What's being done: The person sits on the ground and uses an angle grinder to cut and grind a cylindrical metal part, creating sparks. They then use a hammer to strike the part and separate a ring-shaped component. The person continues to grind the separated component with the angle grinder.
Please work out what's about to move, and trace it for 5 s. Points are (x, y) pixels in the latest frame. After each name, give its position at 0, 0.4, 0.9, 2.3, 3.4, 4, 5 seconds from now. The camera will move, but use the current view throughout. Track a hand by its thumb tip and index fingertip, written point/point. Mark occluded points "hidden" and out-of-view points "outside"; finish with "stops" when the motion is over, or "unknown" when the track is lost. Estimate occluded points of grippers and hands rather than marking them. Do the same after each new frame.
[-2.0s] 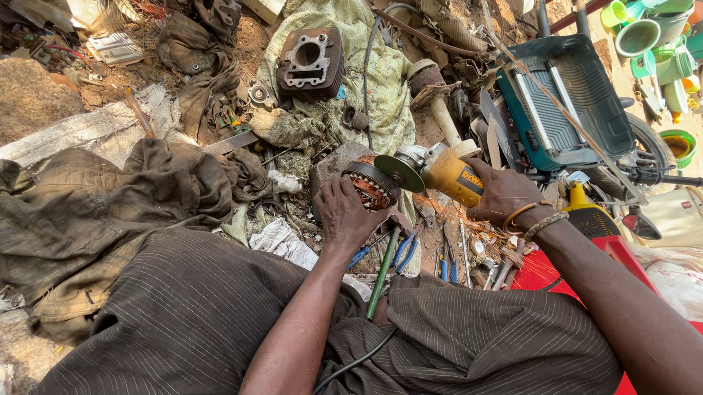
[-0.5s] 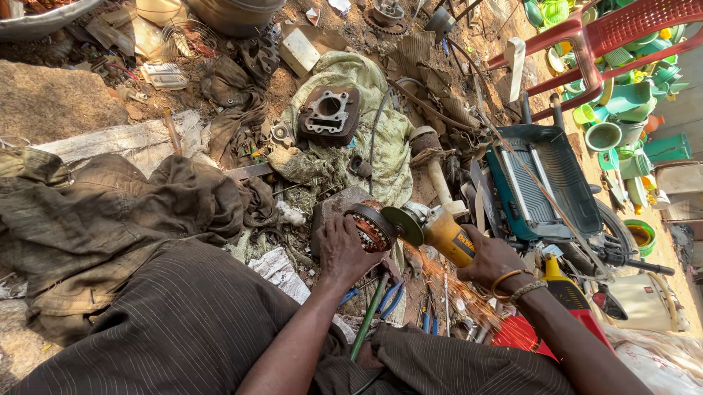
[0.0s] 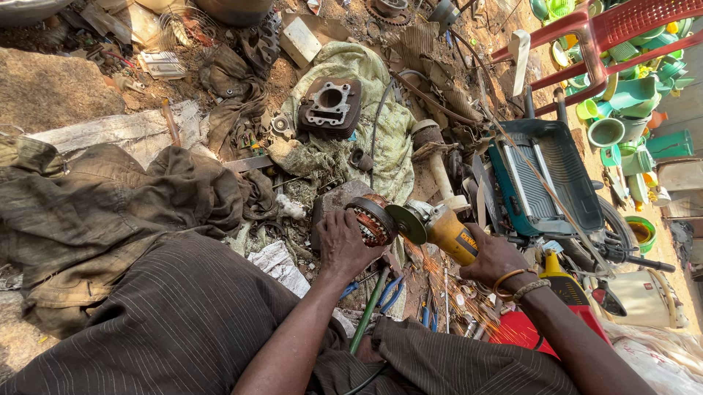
yellow DeWalt angle grinder: (448, 234) (449, 233) (451, 237) (445, 217) (442, 220) (444, 223) (442, 229)
right hand: (461, 276)/(464, 231) (461, 281)/(466, 231) (465, 282)/(467, 234) (458, 259)/(462, 212) (458, 260)/(457, 212) (458, 263)/(459, 214) (457, 268)/(457, 223)

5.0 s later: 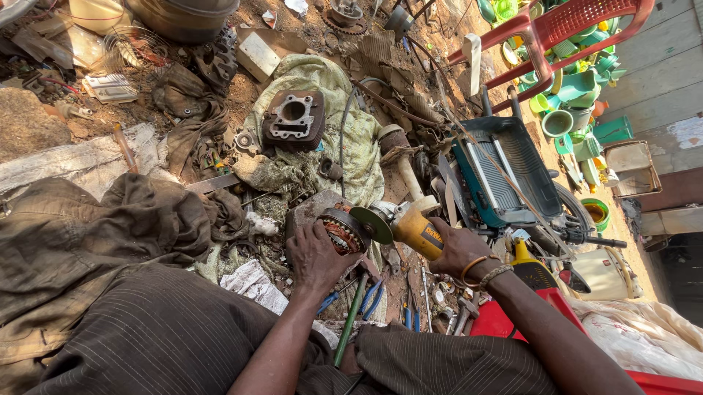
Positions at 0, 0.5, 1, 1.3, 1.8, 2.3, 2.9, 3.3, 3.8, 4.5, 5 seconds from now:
yellow DeWalt angle grinder: (416, 232) (419, 232) (418, 234) (418, 234) (442, 238) (438, 229) (417, 219) (416, 218) (412, 222) stops
right hand: (434, 268)/(430, 223) (436, 273)/(431, 228) (436, 275)/(432, 231) (437, 274)/(434, 233) (446, 281)/(451, 230) (451, 271)/(451, 219) (435, 260)/(430, 206) (437, 259)/(429, 204) (429, 264)/(424, 209) (426, 266)/(422, 215) (428, 268)/(426, 220)

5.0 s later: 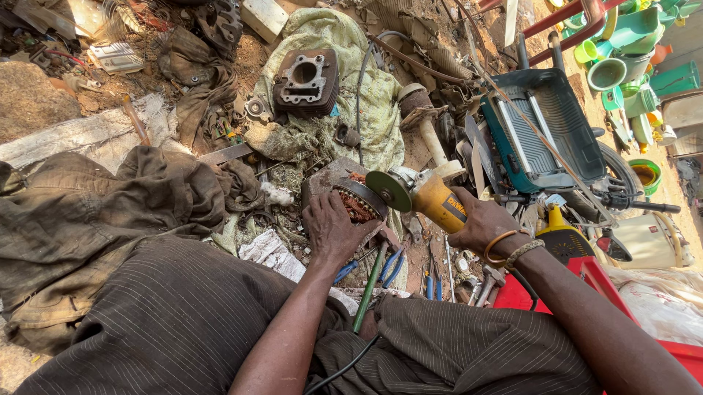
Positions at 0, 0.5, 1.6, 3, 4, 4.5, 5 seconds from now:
yellow DeWalt angle grinder: (437, 202) (438, 203) (439, 206) (438, 207) (470, 202) (473, 199) (460, 203)
right hand: (453, 244)/(452, 194) (454, 246)/(454, 197) (455, 246)/(457, 199) (455, 247)/(455, 204) (479, 246)/(485, 194) (480, 240)/(486, 187) (470, 246)/(471, 187)

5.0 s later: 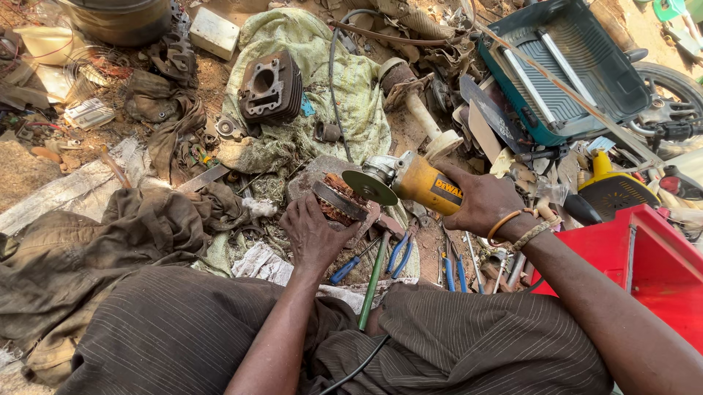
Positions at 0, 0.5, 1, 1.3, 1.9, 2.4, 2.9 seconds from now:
yellow DeWalt angle grinder: (429, 185) (424, 188) (418, 188) (416, 187) (414, 188) stops
right hand: (447, 227)/(439, 166) (449, 228)/(434, 167) (442, 226)/(429, 168) (438, 226)/(425, 168) (434, 222)/(422, 167) (429, 225)/(419, 170) (431, 227)/(422, 174)

